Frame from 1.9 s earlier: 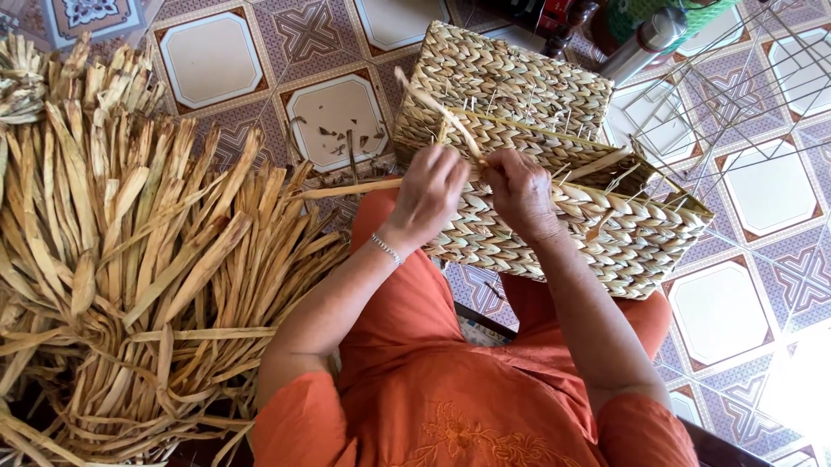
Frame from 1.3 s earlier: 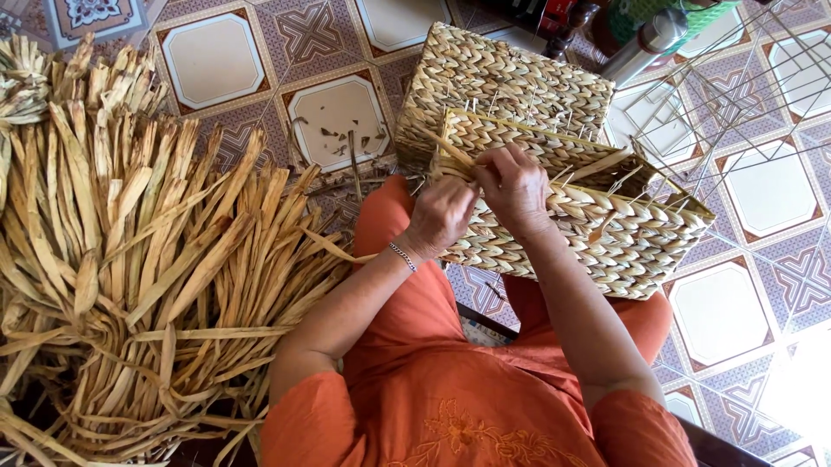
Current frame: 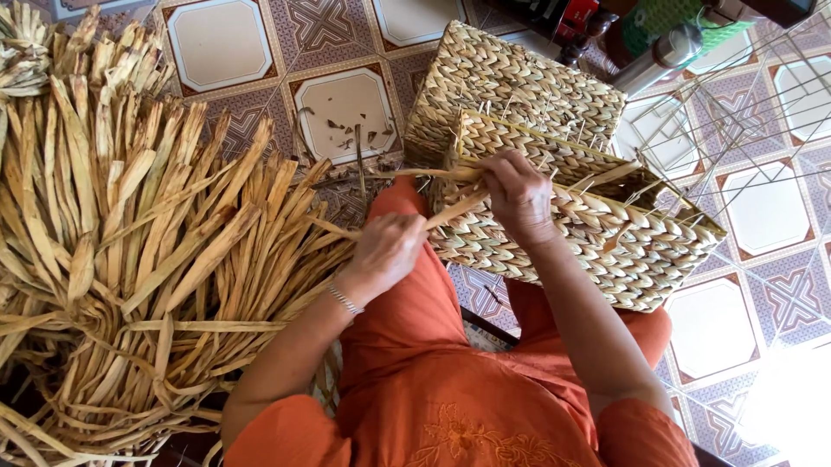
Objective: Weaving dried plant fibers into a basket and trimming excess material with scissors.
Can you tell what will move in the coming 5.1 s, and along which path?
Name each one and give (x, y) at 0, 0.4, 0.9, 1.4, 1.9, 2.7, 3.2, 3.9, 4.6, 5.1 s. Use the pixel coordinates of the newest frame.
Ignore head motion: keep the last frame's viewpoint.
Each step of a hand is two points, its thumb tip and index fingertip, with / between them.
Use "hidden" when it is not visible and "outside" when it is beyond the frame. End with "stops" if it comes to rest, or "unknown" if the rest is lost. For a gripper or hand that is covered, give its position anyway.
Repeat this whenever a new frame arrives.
long dried fiber strand: (448, 213) (397, 198) (335, 137) (448, 211) (468, 219) (490, 175) (484, 157) (437, 185) (463, 186) (448, 155)
left hand: (429, 233)/(417, 228) (351, 203)/(345, 203) (199, 85)/(198, 96) (482, 208)/(488, 198) (472, 211)/(476, 191) (479, 165)/(480, 172) (473, 161)/(476, 169) (447, 105)/(444, 121) (447, 107)/(443, 111) (409, 81)/(402, 83)
right hand: (481, 166)/(479, 164) (470, 167)/(471, 167) (473, 186)/(476, 176) (484, 204)/(493, 202) (494, 214)/(486, 186) (475, 220)/(478, 199) (475, 211)/(478, 187) (477, 205)/(489, 198) (499, 198)/(502, 206) (500, 208)/(502, 219)

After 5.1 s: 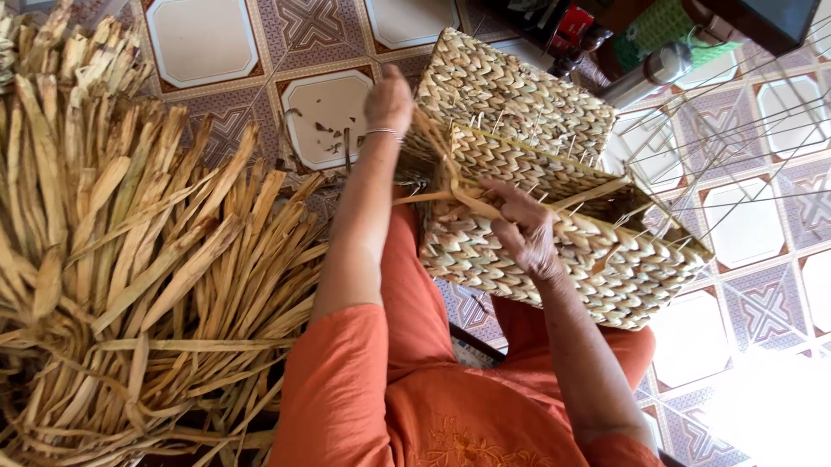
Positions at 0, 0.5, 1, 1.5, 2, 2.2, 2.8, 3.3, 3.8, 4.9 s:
open woven basket: (561, 230) (556, 225) (557, 224) (564, 224) (571, 231) (575, 234) (561, 204) (559, 228) (563, 260) (546, 277)
long dried fiber strand: (441, 158) (407, 143) (404, 120) (449, 113) (438, 147) (440, 147) (434, 112) (520, 133) (583, 230) (504, 298)
left hand: (403, 82)/(396, 83) (317, 61)/(316, 63) (296, 41)/(303, 17) (467, 158)/(456, 158) (429, 141)/(417, 146) (430, 138)/(423, 145) (439, 194)/(423, 155) (419, 181)/(412, 158) (466, 307)/(472, 239) (412, 335)/(405, 321)
right hand: (497, 215)/(498, 226) (473, 211)/(485, 214) (476, 208)/(484, 207) (469, 196)/(485, 193) (488, 195)/(504, 186) (484, 187)/(503, 188) (458, 147)/(469, 146) (558, 164)/(563, 164) (692, 280)/(699, 264) (631, 339)/(656, 326)

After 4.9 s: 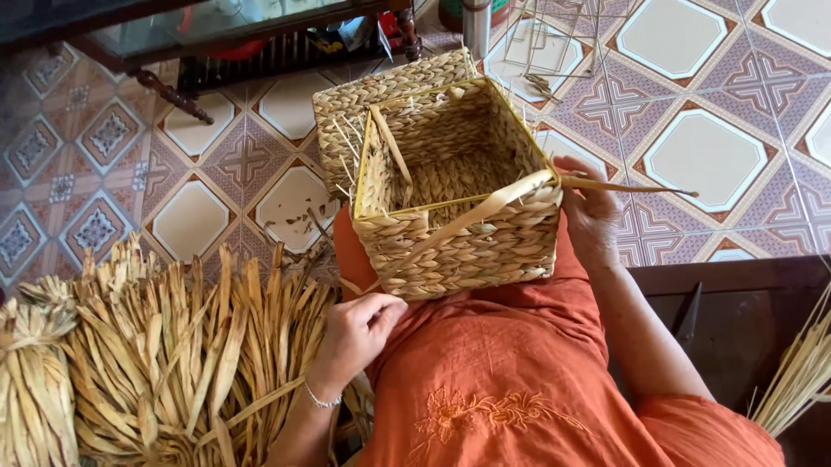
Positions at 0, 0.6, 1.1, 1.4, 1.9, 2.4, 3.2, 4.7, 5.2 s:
open woven basket: (454, 192) (471, 191) (454, 187) (449, 189) (447, 191) (439, 192) (432, 192) stops
long dried fiber strand: (448, 231) (470, 179) (448, 69) (444, 69) (500, 140) (447, 111) (510, 165) (569, 256) (603, 271)
left hand: (398, 306)/(395, 301) (407, 188)/(408, 186) (410, 32)/(412, 33) (412, 21)/(386, 5) (476, 132)/(468, 132) (432, 78)/(433, 79) (492, 202)/(490, 203) (491, 197)/(509, 169) (488, 184)/(515, 176)
right hand: (559, 184)/(568, 158) (548, 201)/(553, 188) (533, 213)/(514, 184) (526, 215)/(506, 189) (527, 218)/(510, 191) (522, 222)/(501, 192) (519, 230)/(501, 200) (653, 311)/(649, 320) (670, 333)/(674, 343)

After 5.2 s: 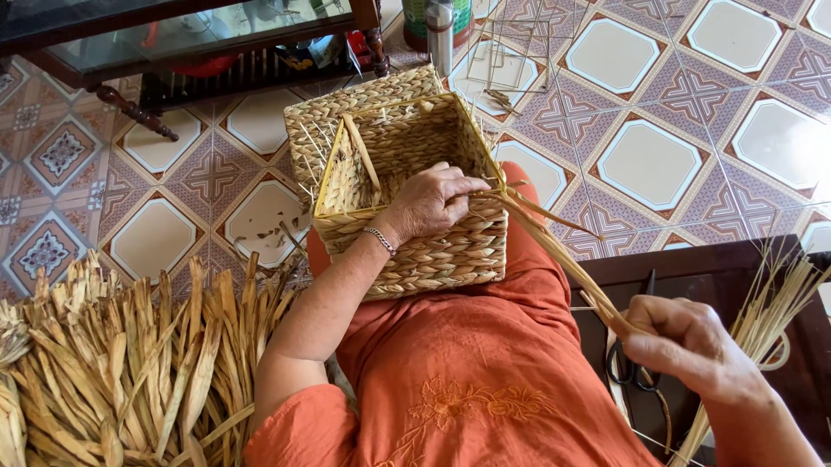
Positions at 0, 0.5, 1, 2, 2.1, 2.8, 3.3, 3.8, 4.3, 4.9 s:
long dried fiber strand: (571, 270) (613, 305) (510, 353) (486, 347) (486, 347) (486, 347) (486, 347) (486, 347) (486, 347) (413, 295)
short dried fiber strand: (552, 215) (552, 215) (552, 215) (500, 194) (500, 196) (464, 203) (478, 223) (471, 224) (466, 214) hidden
left hand: (461, 196)/(486, 187) (484, 199)/(488, 174) (501, 234)/(506, 216) (478, 206)/(483, 186) (486, 214)/(489, 197) (456, 215)/(444, 207) (468, 230)/(465, 222) (465, 187)/(455, 176) (458, 219)/(448, 223) (464, 217)/(464, 205)
right hand: (637, 325)/(642, 336) (731, 436)/(684, 402) (537, 238)/(537, 217) (501, 200)/(501, 187) (501, 201)/(500, 189) (492, 213)/(485, 199) (488, 205)/(489, 198) (489, 208)/(488, 199) (484, 196)/(493, 191) (491, 205)/(482, 186)

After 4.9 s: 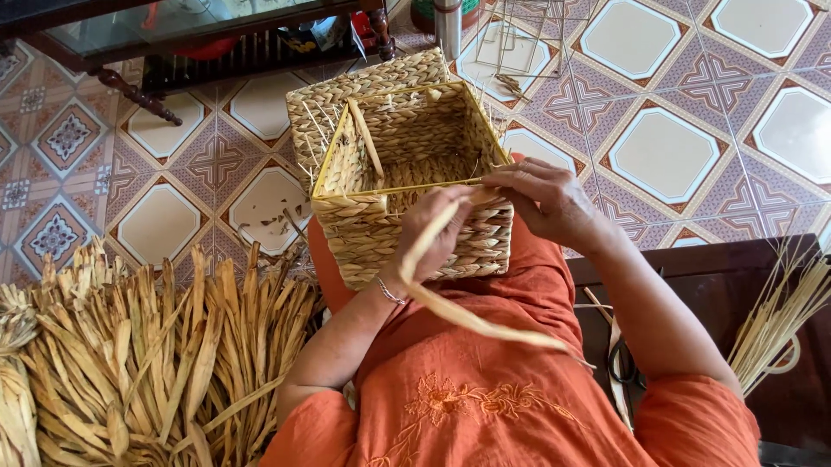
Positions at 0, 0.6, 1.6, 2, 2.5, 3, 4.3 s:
long dried fiber strand: (415, 285) (573, 159) (356, 237) (381, 276) (264, 243) (335, 262) (393, 257)
short dried fiber strand: hidden hidden hidden (467, 219) (467, 219) (467, 181) (479, 181)
left hand: (469, 205)/(470, 193) (479, 186)/(477, 184) (430, 195)/(414, 191) (433, 241)/(426, 244) (335, 221)/(324, 223) (459, 206)/(458, 189) (468, 181)/(475, 182)
right hand: (498, 194)/(490, 174) (502, 192)/(498, 181) (473, 203)/(477, 189) (476, 176)/(482, 178) (470, 187)/(469, 182) (475, 195)/(479, 180) (484, 202)/(474, 189)

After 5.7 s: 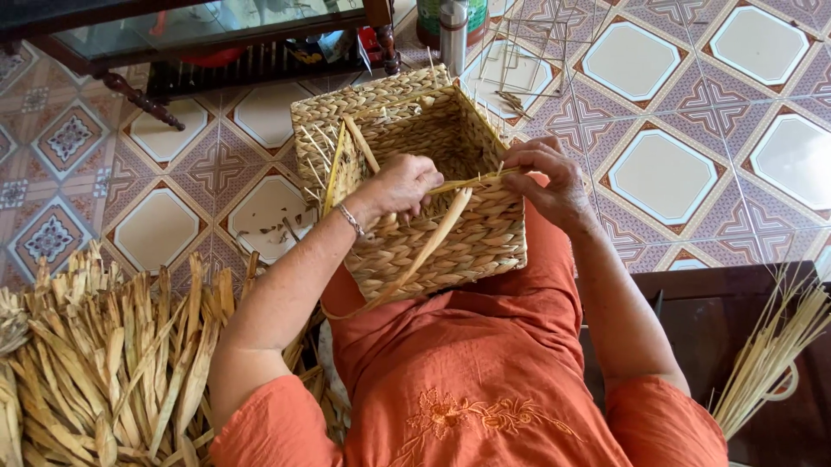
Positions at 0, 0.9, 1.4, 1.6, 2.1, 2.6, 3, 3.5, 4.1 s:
long dried fiber strand: (415, 263) (415, 263) (415, 263) (421, 260) (364, 237) (462, 203) (466, 201) (492, 145) (473, 156)
short dried fiber strand: (474, 182) (492, 193) (494, 192) (493, 190) (538, 171) (538, 175) (539, 173) hidden hidden
left hand: (439, 179)/(432, 192) (450, 194)/(453, 212) (466, 206)/(464, 202) (464, 199)/(455, 202) (449, 211)/(442, 209) (437, 195)/(440, 187) (448, 195)/(452, 192) (467, 209)/(487, 157) (478, 204)/(472, 190)
right hand: (508, 177)/(508, 164) (451, 226)/(457, 208) (482, 202)/(487, 198) (485, 199)/(486, 194) (485, 196)/(488, 192) (485, 197)/(490, 194) (486, 198)/(490, 195) (498, 205)/(505, 201) (485, 173)/(488, 160)

